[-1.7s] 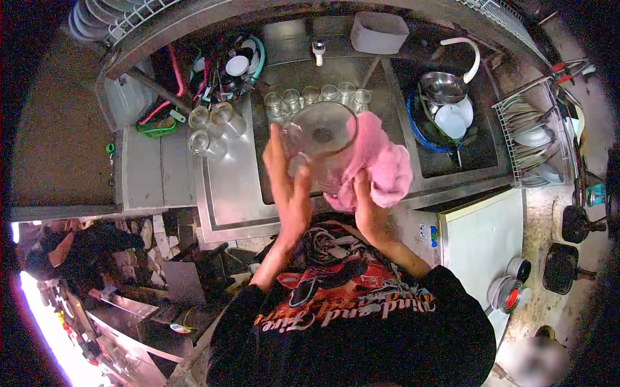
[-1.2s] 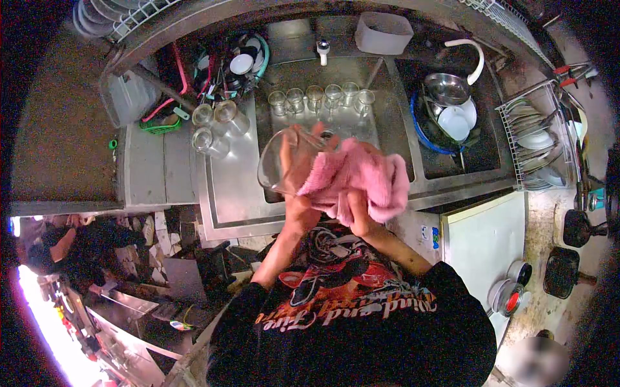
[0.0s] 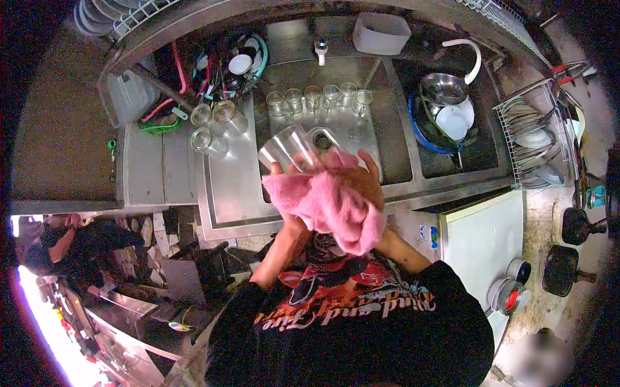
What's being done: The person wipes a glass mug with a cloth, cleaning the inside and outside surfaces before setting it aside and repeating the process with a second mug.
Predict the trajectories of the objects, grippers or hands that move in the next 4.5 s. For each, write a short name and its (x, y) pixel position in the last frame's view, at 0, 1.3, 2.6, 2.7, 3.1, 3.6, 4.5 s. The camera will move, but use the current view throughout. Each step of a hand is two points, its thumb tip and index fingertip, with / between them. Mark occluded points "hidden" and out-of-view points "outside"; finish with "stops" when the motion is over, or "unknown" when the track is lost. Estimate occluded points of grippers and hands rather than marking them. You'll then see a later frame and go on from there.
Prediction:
clear glass mug: (292, 155) (319, 188) (338, 233) (338, 226) (349, 180) (309, 198) (316, 189)
pink cloth: (331, 201) (380, 164) (372, 175) (371, 168) (391, 148) (343, 167) (356, 181)
left hand: (264, 170)/(302, 152) (290, 178)/(322, 156) (322, 200)/(353, 193) (335, 196)/(354, 188) (369, 203)/(334, 156) (347, 212)/(314, 165) (293, 156)/(325, 146)
right hand: (330, 208)/(332, 184) (373, 167)/(390, 137) (362, 193)/(360, 137) (360, 177)/(365, 130) (414, 141)/(406, 129) (354, 180)/(339, 161) (338, 202)/(355, 155)

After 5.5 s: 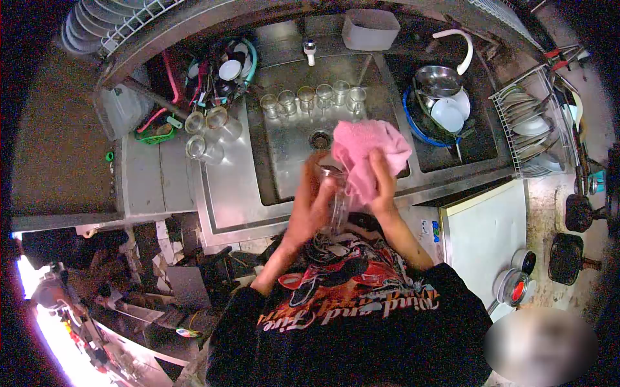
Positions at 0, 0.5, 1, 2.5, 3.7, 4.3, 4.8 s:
clear glass mug: (331, 195) (286, 189) (276, 179) (298, 203) (301, 206) (255, 184) (274, 178)
pink cloth: (368, 155) (330, 185) (338, 177) (349, 175) (339, 171) (307, 185) (317, 186)
left hand: (317, 171)/(325, 157) (278, 172)/(264, 144) (233, 191)/(265, 138) (272, 160)/(272, 161) (281, 167)/(294, 182) (266, 162)/(282, 174) (247, 172)/(263, 183)
right hand: (363, 170)/(362, 149) (334, 181)/(325, 174) (327, 191)/(333, 170) (328, 193)/(344, 160) (326, 192)/(341, 142) (296, 211)/(296, 181) (289, 215)/(289, 176)

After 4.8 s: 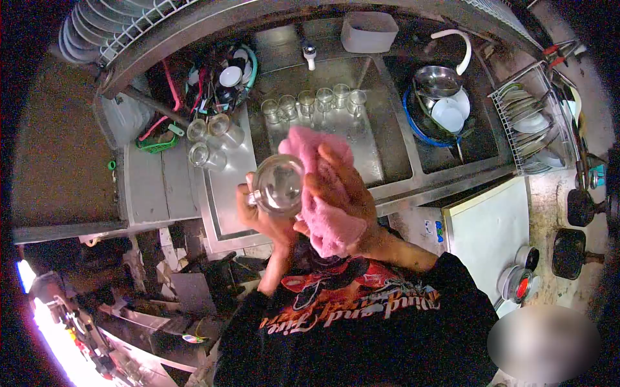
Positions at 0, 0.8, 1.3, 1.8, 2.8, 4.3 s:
clear glass mug: (281, 186) (306, 197) (316, 238) (246, 214) (294, 210) (324, 182)
pink cloth: (325, 193) (351, 191) (331, 191) (362, 199) (337, 220) (414, 197)
left hand: (254, 181)/(270, 191) (308, 194)/(293, 205) (302, 196)/(298, 201) (256, 174)/(270, 170) (291, 175)/(293, 184) (302, 162)/(299, 183)
right hand: (297, 223)/(298, 185) (342, 179)/(337, 159) (321, 176)/(315, 161) (343, 223)/(339, 187) (310, 224)/(306, 200) (425, 174)/(429, 166)

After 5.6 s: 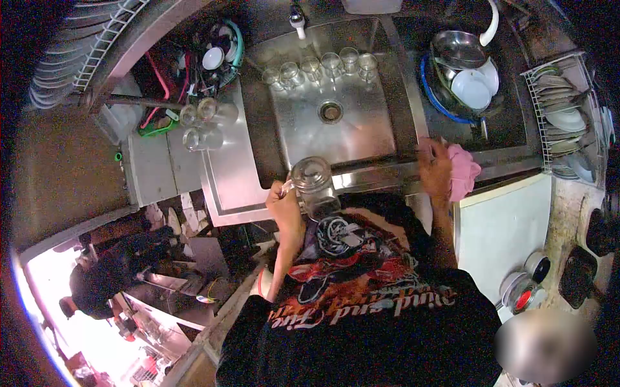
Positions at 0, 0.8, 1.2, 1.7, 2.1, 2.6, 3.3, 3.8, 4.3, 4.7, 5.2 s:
clear glass mug: (314, 184) (268, 180) (222, 171) (213, 150) (225, 143) (224, 141) (220, 141) (212, 137) stops
left hand: (291, 181)/(288, 196) (273, 193)/(261, 176) (231, 179)/(230, 173) (214, 162)/(214, 159) (220, 154)/(217, 144) (216, 148)/(211, 137) (221, 156)/(201, 146) (210, 148)/(193, 141) (218, 159)/(191, 149) (275, 184)/(269, 174) (316, 184)/(304, 173)
right hand: (419, 152)/(426, 141) (286, 200)/(277, 163) (242, 179)/(242, 148) (225, 156)/(226, 130) (223, 155)/(225, 131) (220, 152)/(228, 130) (221, 153)/(237, 132) (217, 148)/(233, 132) (230, 152)/(239, 129) (305, 149)/(315, 137) (353, 108)/(360, 105)

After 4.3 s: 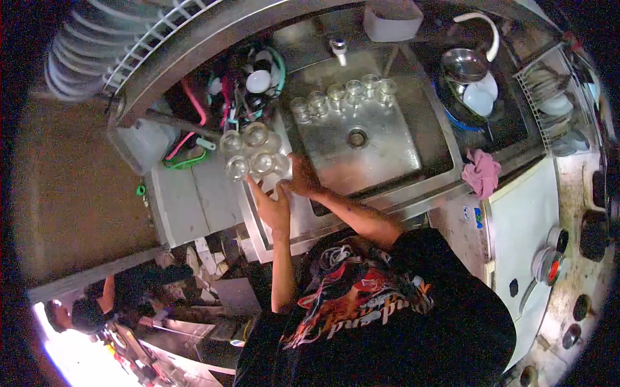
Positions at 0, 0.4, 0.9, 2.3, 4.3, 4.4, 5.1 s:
glass jar mug with handle: (387, 91) (387, 91) (387, 91) (371, 175) hidden hidden (397, 154)
pink cloth: (480, 172) (480, 172) (480, 172) (480, 172) (410, 154) (409, 157) (447, 139)
left hand: (281, 185)/(249, 175) (338, 207)/(329, 198) (376, 203)/(361, 194) (373, 154)/(387, 156) (390, 152)/(391, 137) (389, 150)/(391, 137) (408, 142)/(407, 134)
right hand: (284, 180)/(292, 155) (354, 172)/(361, 160) (385, 131)/(388, 127) (403, 186)/(405, 161) (451, 169)/(449, 142) (447, 179)/(447, 152) (470, 135)/(472, 116)

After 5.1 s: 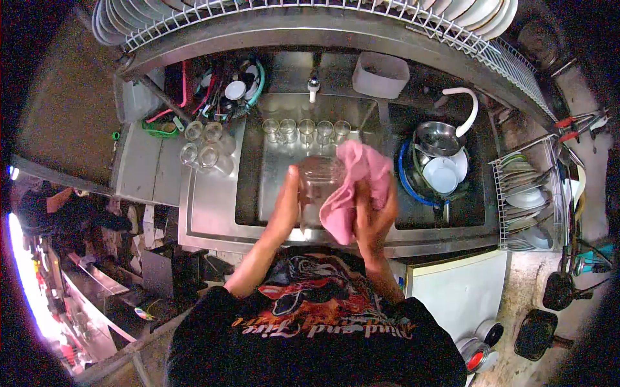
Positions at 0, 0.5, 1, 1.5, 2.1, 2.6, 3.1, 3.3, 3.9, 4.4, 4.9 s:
glass jar mug with handle: (320, 193) (315, 180) (306, 246) (298, 198) (293, 215) (299, 233) (308, 236) (308, 227) (337, 241) (293, 192) (294, 182)
pink cloth: (356, 189) (346, 201) (321, 202) (341, 207) (318, 192) (363, 188) (379, 187) (350, 209) (375, 189) (343, 207) (356, 209)
left hand: (295, 171)/(310, 169) (315, 182)/(317, 165) (315, 209)/(331, 208) (276, 183)/(309, 183) (285, 193)/(308, 178) (281, 200)/(316, 185) (312, 230)/(332, 206) (314, 242)/(332, 212) (337, 263)/(349, 225) (291, 192)/(313, 159) (279, 170)/(302, 152)
right hand: (360, 182)/(376, 168) (381, 195)/(367, 189) (331, 213)/(339, 186) (328, 241)/(340, 208) (315, 196)/(323, 185) (353, 200)/(354, 193) (378, 189)/(380, 180) (351, 231)/(351, 212) (381, 205)/(372, 178) (326, 232)/(336, 218) (332, 224)/(351, 207)

